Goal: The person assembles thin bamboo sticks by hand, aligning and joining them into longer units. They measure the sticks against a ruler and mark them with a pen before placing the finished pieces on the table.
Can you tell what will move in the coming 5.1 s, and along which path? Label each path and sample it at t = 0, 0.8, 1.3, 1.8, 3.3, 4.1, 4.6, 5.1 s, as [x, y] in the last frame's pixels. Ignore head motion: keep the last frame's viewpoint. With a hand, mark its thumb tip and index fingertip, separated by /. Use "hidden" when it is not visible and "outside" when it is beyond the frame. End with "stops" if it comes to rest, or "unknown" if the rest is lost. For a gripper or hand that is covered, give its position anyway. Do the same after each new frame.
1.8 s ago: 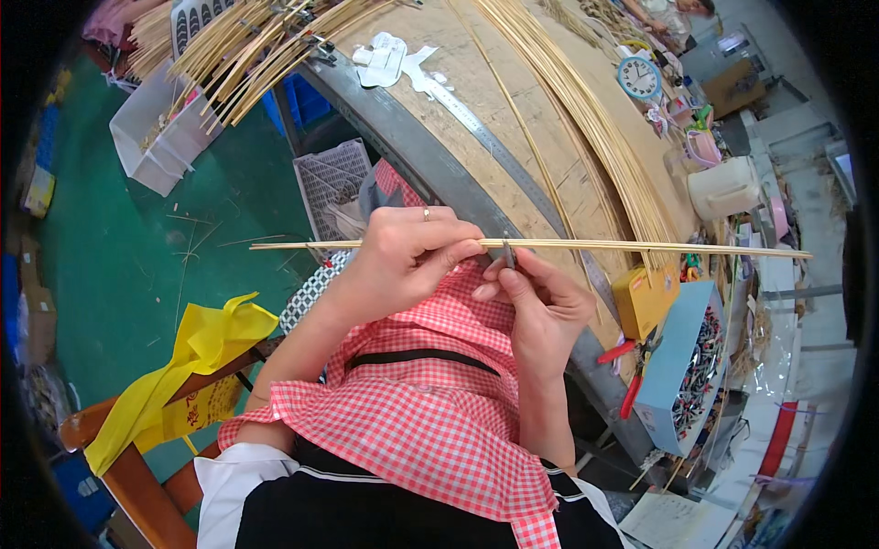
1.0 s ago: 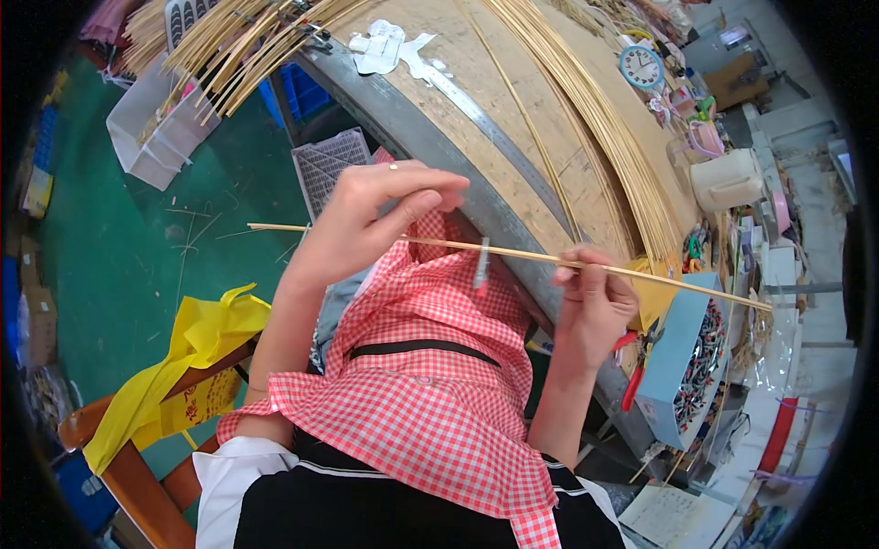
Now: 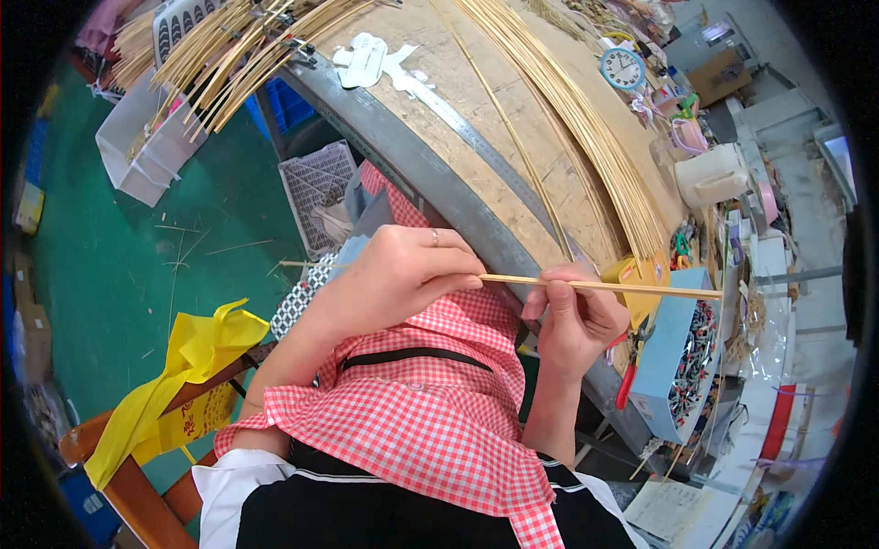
bundle of thin bamboo sticks: [505, 279] [422, 234] [423, 245] [406, 236] [452, 268] [507, 257] [505, 229] outside
small metal clip with red tips: hidden hidden hidden hidden hidden [463, 267] [382, 208] hidden
small metal clip with red tips: hidden hidden hidden hidden [500, 278] [642, 304] [600, 285] hidden
left hand: [471, 284]/[478, 270] [442, 235]/[446, 241] [449, 248]/[448, 246] [439, 235]/[443, 237] [469, 276]/[473, 264] [298, 147]/[309, 130] [349, 189]/[348, 178] [202, 58]/[206, 50]
right hand: [551, 277]/[546, 272] [709, 337]/[712, 332] [675, 352]/[684, 349] [709, 346]/[717, 349] [485, 290]/[486, 259] [679, 302]/[667, 296] [713, 335]/[711, 319] [701, 347]/[699, 335]

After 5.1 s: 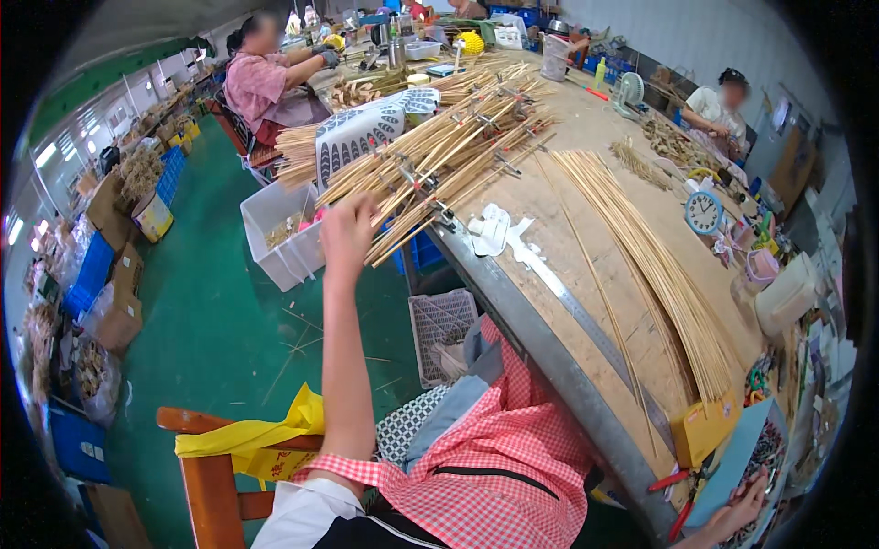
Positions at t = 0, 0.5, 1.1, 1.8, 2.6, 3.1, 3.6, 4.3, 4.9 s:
bundle of thin bamboo sticks: hidden hidden hidden [637, 276] [493, 251] [394, 289] [398, 277] [332, 294] [289, 390]
left hand: [369, 203]/[371, 196] [419, 246]/[424, 229] [513, 349]/[527, 309] [513, 346]/[524, 309] [456, 285]/[469, 260] [376, 270]/[396, 264] [396, 274]/[416, 268] [455, 293]/[470, 288] [499, 346]/[503, 297]
right hand: [764, 477]/[765, 466] [740, 432]/[736, 424] [647, 355]/[652, 352] [689, 343]/[694, 342] [575, 439]/[579, 435] [514, 433]/[512, 432] [524, 431]/[522, 431] [479, 429]/[483, 431] [449, 450]/[454, 451]

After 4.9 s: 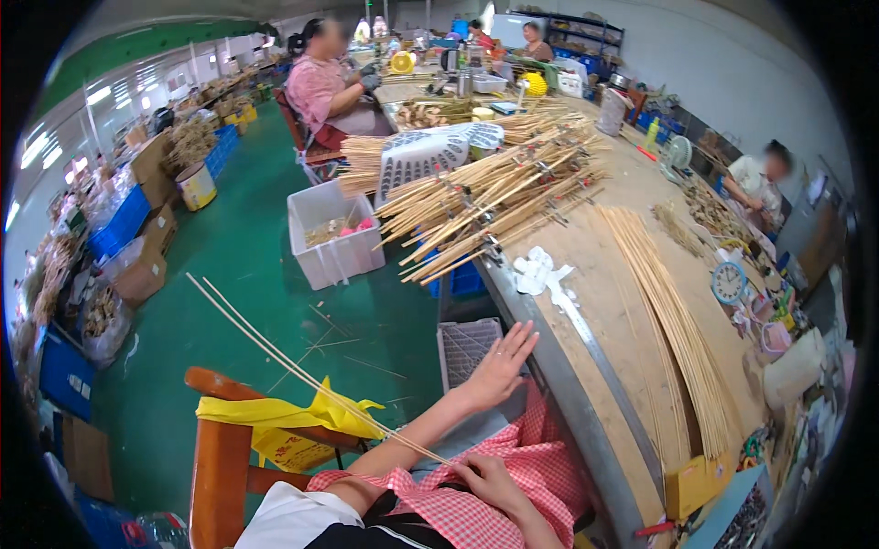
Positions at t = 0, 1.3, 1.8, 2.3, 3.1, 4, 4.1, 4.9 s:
bundle of thin bamboo sticks: [313, 382] [314, 381] [312, 380] [414, 299] [474, 246] [486, 284] [488, 285] [487, 293]
right hand: [456, 468]/[459, 470] [457, 467]/[460, 468] [457, 467]/[462, 469] [499, 450]/[499, 454] [531, 446]/[531, 450] [538, 447]/[533, 448] [538, 447]/[534, 447] [557, 443]/[557, 441]

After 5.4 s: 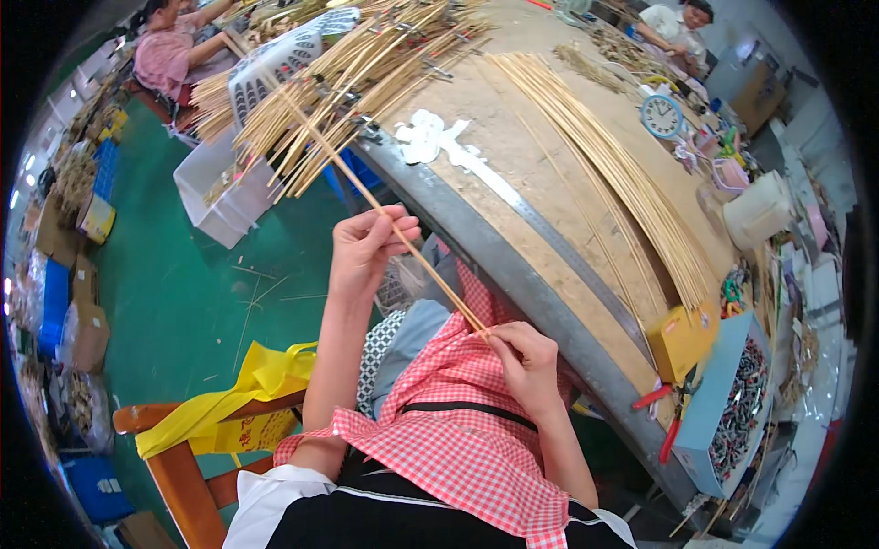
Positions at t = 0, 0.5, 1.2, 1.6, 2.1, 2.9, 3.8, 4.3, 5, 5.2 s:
bundle of thin bamboo sticks: [364, 192] [380, 216] [398, 206] [342, 148] [372, 131] [610, 209] [578, 171] [552, 149] [564, 154] [569, 162]
left hand: [381, 216]/[397, 208] [377, 216]/[394, 211] [409, 221]/[426, 215] [409, 223]/[427, 220] [440, 229]/[454, 228] [559, 248]/[568, 235] [463, 240]/[472, 227] [443, 240]/[453, 229] [450, 243]/[457, 231] [454, 245]/[461, 233]
right hand: [496, 339]/[496, 335] [627, 286]/[631, 286] [542, 321]/[542, 325] [503, 335]/[507, 335] [494, 333]/[499, 325] [589, 222]/[587, 212] [664, 285]/[664, 272] [727, 383]/[735, 382] [736, 377]/[739, 372] [738, 375]/[741, 369]

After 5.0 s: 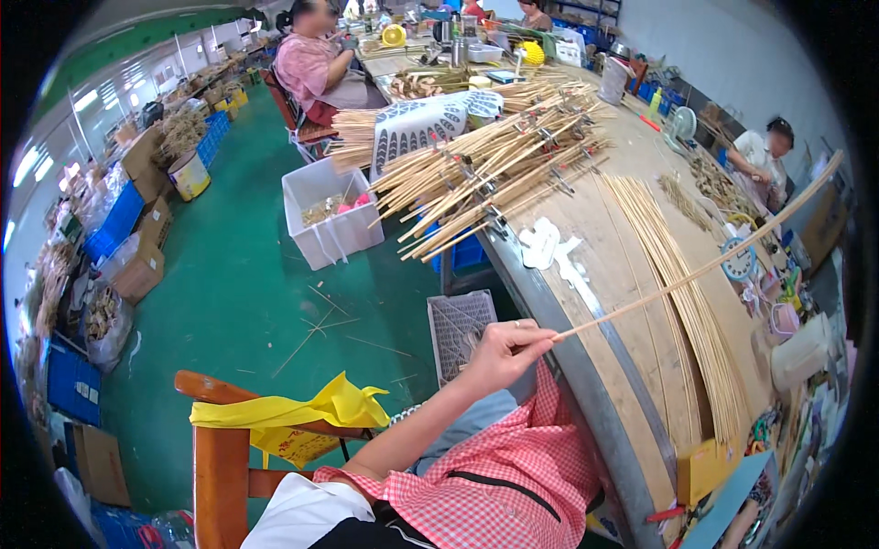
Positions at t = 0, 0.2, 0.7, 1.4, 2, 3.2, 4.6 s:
bundle of thin bamboo sticks: [659, 294] [661, 301] [659, 298] [666, 334] [662, 354] [678, 384] [608, 415]
small metal clip: hidden hidden hidden [636, 410] [598, 385] [545, 398] hidden
left hand: [550, 345]/[558, 337] [552, 348]/[560, 339] [551, 347]/[559, 340] [558, 362]/[567, 350] [571, 380]/[580, 368] [541, 364]/[553, 352] [561, 410]/[568, 402]
right hand: [742, 512]/[747, 508] [744, 511]/[749, 505] [752, 510]/[759, 502] [638, 419]/[642, 398] [600, 391]/[596, 373] [630, 384]/[625, 375] [622, 415]/[622, 407]

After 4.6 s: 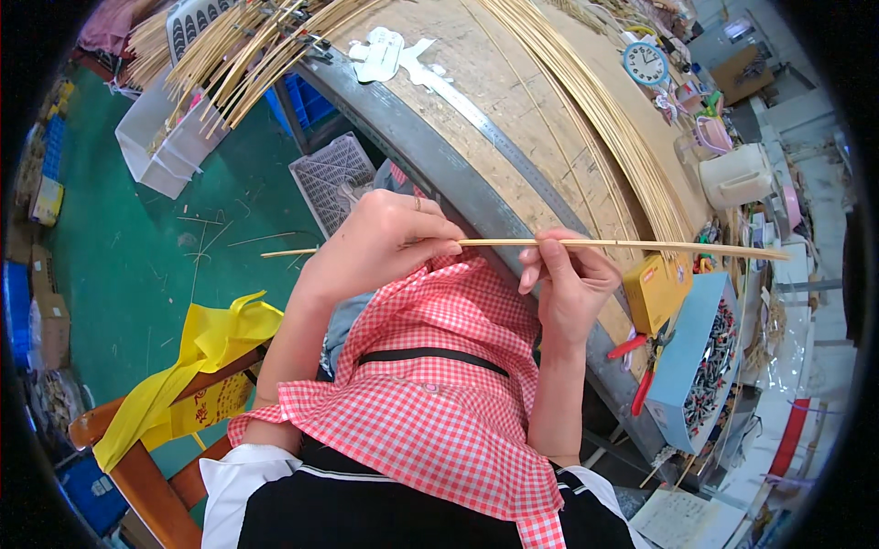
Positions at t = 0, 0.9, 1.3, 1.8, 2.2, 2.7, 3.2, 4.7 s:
bundle of thin bamboo sticks: [522, 243] [551, 136] [565, 135] [567, 189] [540, 236] [535, 231] [534, 243] [504, 269]
small metal clip: hidden hidden [700, 371] [570, 280] [530, 275] [507, 257] [508, 258] hidden
left hand: [454, 249]/[461, 236] [418, 203]/[417, 210] [426, 205]/[421, 216] [445, 215]/[447, 221] [478, 242]/[483, 238] [480, 240]/[483, 235] [484, 247]/[489, 245] [475, 272]/[484, 260]
right hand: [541, 240]/[538, 230] [694, 376]/[699, 374] [700, 369]/[701, 371] [586, 298]/[595, 278] [533, 291]/[533, 264] [511, 277]/[508, 250] [509, 279]/[509, 249] [571, 266]/[571, 249]

